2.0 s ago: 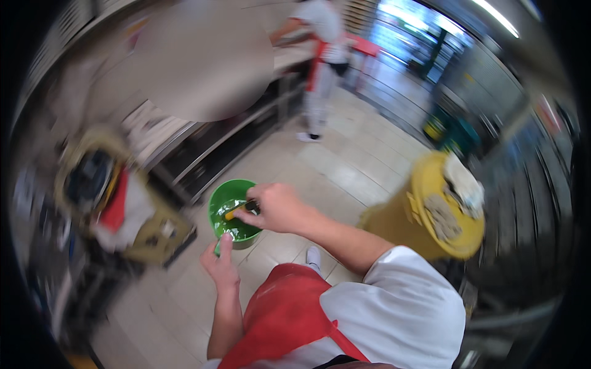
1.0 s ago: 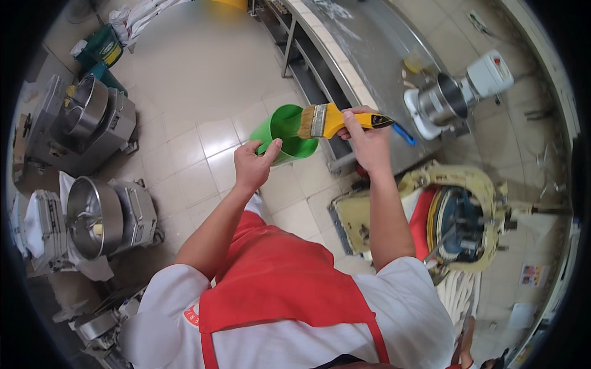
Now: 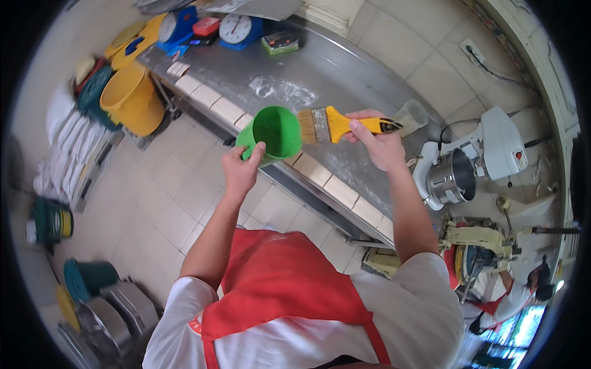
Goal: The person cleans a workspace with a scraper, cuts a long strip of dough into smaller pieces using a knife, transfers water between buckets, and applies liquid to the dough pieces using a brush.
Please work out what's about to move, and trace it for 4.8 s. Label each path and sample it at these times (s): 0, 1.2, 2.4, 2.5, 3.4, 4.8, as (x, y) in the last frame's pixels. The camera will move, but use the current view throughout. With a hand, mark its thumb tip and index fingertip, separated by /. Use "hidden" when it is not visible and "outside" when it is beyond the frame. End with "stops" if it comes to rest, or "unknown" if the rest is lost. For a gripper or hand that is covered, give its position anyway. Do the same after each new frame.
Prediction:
green plastic pitcher: (272, 136) (285, 97) (199, 75) (188, 74) (196, 68) (229, 83)
yellow-handled brush: (342, 125) (341, 186) (248, 113) (250, 117) (269, 133) (389, 207)
left hand: (262, 145)/(256, 159) (263, 84)/(265, 91) (175, 69)/(181, 72) (167, 69)/(173, 72) (174, 66)/(176, 72) (199, 73)/(208, 78)
right hand: (351, 124)/(348, 122) (350, 187)/(351, 193) (251, 118)/(254, 118) (255, 119)/(258, 123) (271, 140)/(272, 136) (387, 205)/(391, 205)

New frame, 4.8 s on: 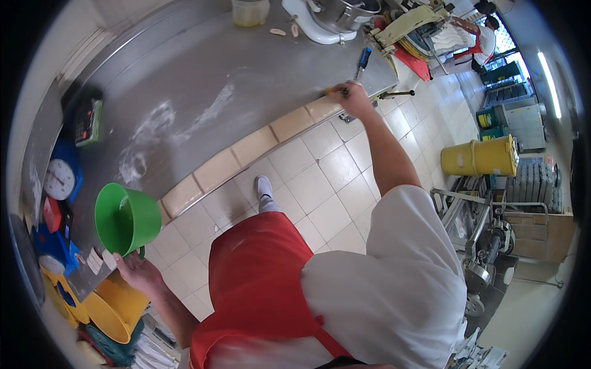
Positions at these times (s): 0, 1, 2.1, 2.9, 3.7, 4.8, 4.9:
green plastic pitcher: (127, 219) (90, 263) (72, 260) (70, 270) (70, 269) (107, 190) (112, 181)
yellow-handled brush: (337, 91) (73, 248) (204, 193) (112, 256) (111, 262) (254, 148) (332, 111)
left hand: (114, 258)/(119, 244) (96, 274)/(103, 281) (70, 275)/(74, 276) (72, 287)/(73, 284) (73, 284)/(77, 284) (88, 216)/(93, 216) (94, 206)/(99, 207)
right hand: (333, 93)/(335, 88) (66, 248)/(69, 242) (190, 190)/(198, 186) (108, 258)/(110, 252) (108, 256)/(112, 251) (249, 153)/(249, 147) (317, 110)/(317, 108)

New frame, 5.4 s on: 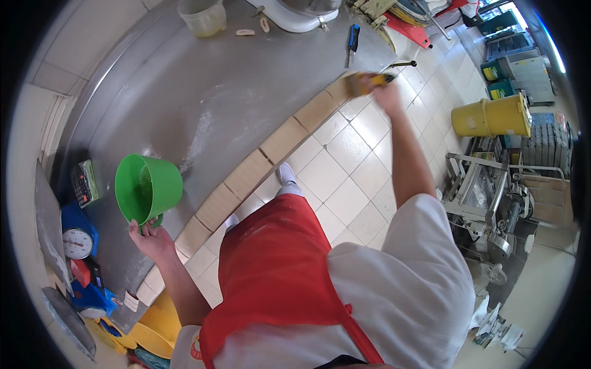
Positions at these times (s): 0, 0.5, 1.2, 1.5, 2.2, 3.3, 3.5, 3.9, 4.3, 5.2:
green plastic pitcher: (148, 188) (183, 165) (156, 281) (178, 328) (154, 351) (103, 289) (100, 271) (108, 223) (89, 192) hidden
yellow-handled brush: (368, 83) (378, 84) (347, 94) (183, 258) (160, 272) (103, 321) (104, 307) (109, 229) (87, 197) hidden
left hand: (131, 219)/(137, 220) (160, 204)/(169, 211) (165, 318)/(174, 317) (190, 351)/(190, 345) outside/(167, 366) (108, 304)/(112, 298) (102, 288)/(106, 282) (105, 240)/(108, 232) (91, 204)/(102, 195) (464, 71)/(467, 75)
right hand: (358, 85)/(356, 84) (369, 89)/(367, 81) (337, 97)/(341, 94) (187, 260)/(181, 252) (161, 275)/(157, 271) (113, 326)/(104, 322) (119, 316)/(108, 309) (245, 279)/(252, 269) (335, 287)/(339, 285) (428, 170)/(424, 169)

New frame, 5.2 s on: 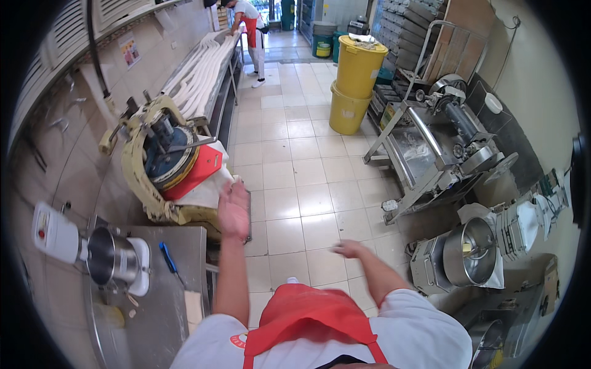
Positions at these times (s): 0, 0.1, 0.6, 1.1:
left hand: (218, 192)/(230, 181) (216, 160)/(222, 156) (275, 155)/(269, 159) (264, 130)/(260, 136)
right hand: (331, 252)/(333, 248) (381, 242)/(386, 241) (364, 181)/(367, 183) (327, 99)/(330, 100)

